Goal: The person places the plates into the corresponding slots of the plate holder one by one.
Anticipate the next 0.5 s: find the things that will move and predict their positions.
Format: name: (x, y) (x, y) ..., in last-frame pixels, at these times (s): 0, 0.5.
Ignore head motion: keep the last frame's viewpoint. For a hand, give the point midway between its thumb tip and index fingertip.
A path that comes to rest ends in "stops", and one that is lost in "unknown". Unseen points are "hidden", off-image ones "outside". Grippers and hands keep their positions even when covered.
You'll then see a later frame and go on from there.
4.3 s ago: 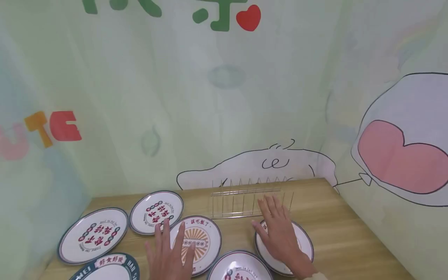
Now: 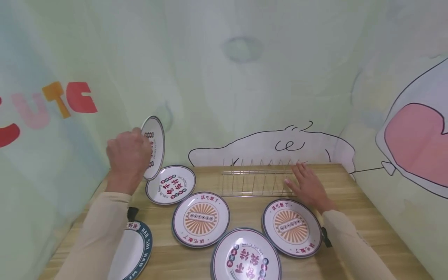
white plate with red characters: (153, 147) (210, 142)
left hand: (133, 139) (195, 130)

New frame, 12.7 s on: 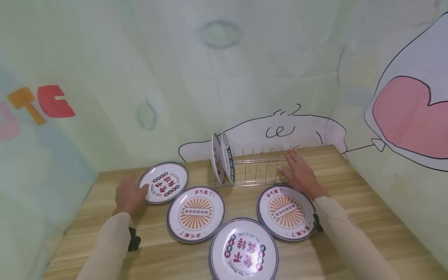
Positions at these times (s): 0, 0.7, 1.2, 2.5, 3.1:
white plate with red characters: (164, 183) (163, 183) (162, 183) (148, 151) (189, 111)

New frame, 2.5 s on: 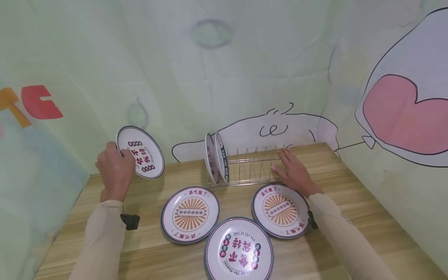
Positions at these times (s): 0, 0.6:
white plate with red characters: (140, 152) (181, 111)
left hand: (116, 150) (153, 106)

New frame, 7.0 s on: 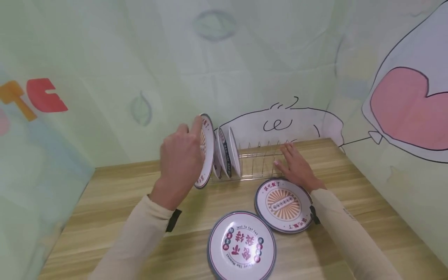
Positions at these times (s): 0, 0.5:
orange sunburst plate: (204, 151) (241, 127)
left hand: (187, 133) (229, 109)

